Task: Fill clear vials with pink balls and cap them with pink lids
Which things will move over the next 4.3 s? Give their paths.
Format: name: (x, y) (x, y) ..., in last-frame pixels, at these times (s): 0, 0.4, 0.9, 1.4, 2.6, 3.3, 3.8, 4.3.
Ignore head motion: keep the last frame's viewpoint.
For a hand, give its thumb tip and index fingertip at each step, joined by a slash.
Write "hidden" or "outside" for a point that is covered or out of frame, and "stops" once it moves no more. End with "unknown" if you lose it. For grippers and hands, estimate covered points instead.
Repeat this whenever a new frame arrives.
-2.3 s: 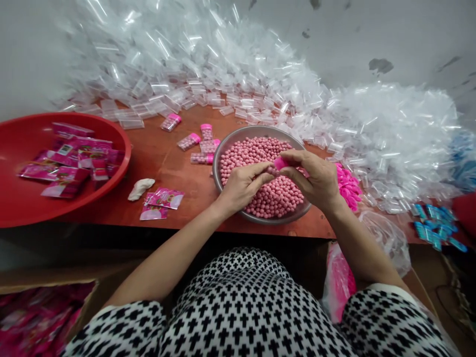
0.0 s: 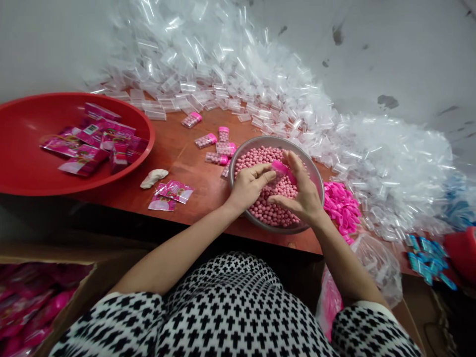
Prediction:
clear plastic vial: (274, 176) (277, 183) (274, 190) hidden (228, 138) stops
pink flip-top lid: (280, 168) (285, 177) (282, 184) hidden (239, 136) stops
clear plastic vial: hidden hidden hidden hidden (273, 180) (284, 177) (279, 177) (279, 181)
left hand: (279, 173)/(282, 172) (283, 181)/(286, 174) (280, 186)/(286, 182) unknown
right hand: (272, 194)/(287, 154) (311, 175)/(300, 170) (287, 175)/(279, 182) (339, 166)/(333, 170) (280, 183)/(274, 185) (288, 187)/(288, 173) (286, 187)/(280, 190) (316, 179)/(309, 174)

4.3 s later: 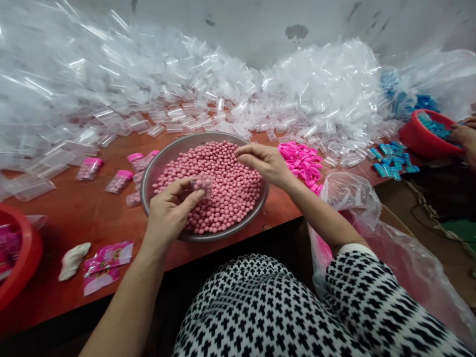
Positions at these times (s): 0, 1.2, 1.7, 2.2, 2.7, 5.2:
clear plastic vial: (201, 185) (211, 182) (215, 180) (216, 189) (217, 194) (133, 179)
pink flip-top lid: hidden (228, 176) (232, 163) (226, 181) (225, 188) (148, 172)
left hand: (207, 189)/(201, 179) (195, 190)/(204, 181) (198, 190)/(204, 179) (199, 197)/(204, 188) (201, 202)/(211, 191) (158, 190)/(158, 178)
right hand: (240, 159)/(233, 157) (210, 186)/(207, 177) (206, 179)/(204, 167) (207, 198)/(203, 196) (213, 197)/(209, 201) unknown

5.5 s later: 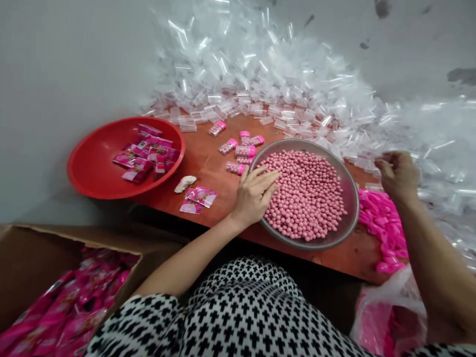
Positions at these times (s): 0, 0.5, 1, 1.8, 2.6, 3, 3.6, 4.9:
clear plastic vial: (374, 165) (295, 179) (299, 182) (269, 180) (301, 195) (299, 198) (294, 185) hidden
pink flip-top lid: hidden hidden hidden (377, 230) (322, 194) (310, 198) (308, 178) hidden
left hand: (277, 185)/(282, 176) (276, 184)/(281, 171) (304, 192)/(307, 180) (310, 191)/(300, 178) (309, 203)/(313, 195) (304, 203)/(312, 199) (301, 188)/(303, 177) unknown
right hand: (369, 162)/(370, 163) (295, 187)/(296, 182) (314, 202)/(313, 180) (382, 230)/(377, 226) (333, 209)/(328, 194) (316, 209)/(307, 197) (329, 212)/(330, 186) (362, 176)/(340, 167)

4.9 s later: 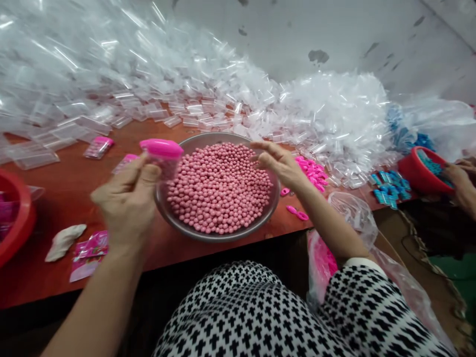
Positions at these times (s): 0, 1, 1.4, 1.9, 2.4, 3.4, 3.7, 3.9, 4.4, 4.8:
clear plastic vial: hidden hidden (243, 173) (235, 172) (229, 173) (208, 180) (232, 184) (239, 180) (238, 184) (244, 190)
pink flip-top lid: (297, 212) (297, 212) (297, 212) (297, 212) (296, 210) (296, 207) (273, 184) (245, 174) (234, 184) (241, 191)

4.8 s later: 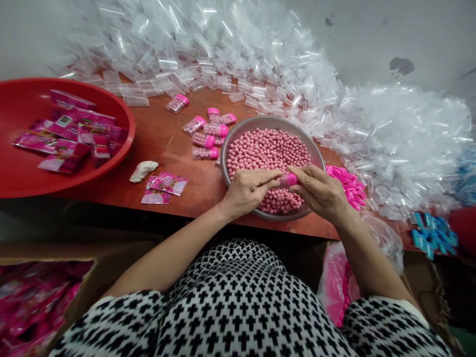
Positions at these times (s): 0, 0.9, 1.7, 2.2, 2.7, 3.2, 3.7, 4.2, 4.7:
clear plastic vial: (283, 180) (277, 170) (267, 179) (191, 127) stops
pink flip-top lid: (292, 179) (290, 164) (277, 170) (200, 131) stops
clear plastic vial: hidden hidden hidden hidden hidden (270, 161) (277, 161) (255, 158) (259, 164)
left hand: (281, 183)/(290, 178) (279, 169)/(281, 159) (276, 167)/(281, 159) (251, 143)/(256, 126) (262, 156)/(267, 145) (260, 154)/(265, 144) (279, 168)/(283, 157) (278, 166)/(275, 156) (283, 170)/(280, 160)
right hand: (291, 189)/(281, 169) (307, 185)/(296, 152) (309, 158)/(277, 164) (326, 142)/(329, 140) unknown

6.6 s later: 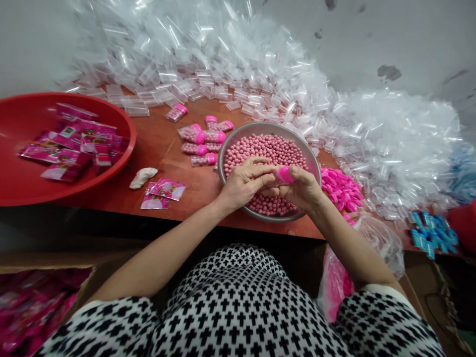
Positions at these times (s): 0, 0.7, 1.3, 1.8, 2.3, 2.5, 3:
clear plastic vial: (277, 181) (231, 156) (188, 132) stops
pink flip-top lid: (285, 175) (235, 149) (198, 131) stops
clear plastic vial: hidden (320, 149) (315, 148) (272, 163) (278, 167) (272, 163) (275, 170)
left hand: (275, 177)/(280, 171) (236, 127)/(234, 106) (254, 150)/(256, 143) (254, 152)/(259, 145) (278, 171)/(277, 163) (277, 169)/(271, 162) (278, 173)/(268, 168)
right hand: (287, 168)/(271, 175) (326, 137)/(321, 143) (312, 144)/(312, 143) (269, 170)/(269, 167) (283, 178)/(285, 164) (316, 170)/(313, 164) (335, 198)/(333, 199)

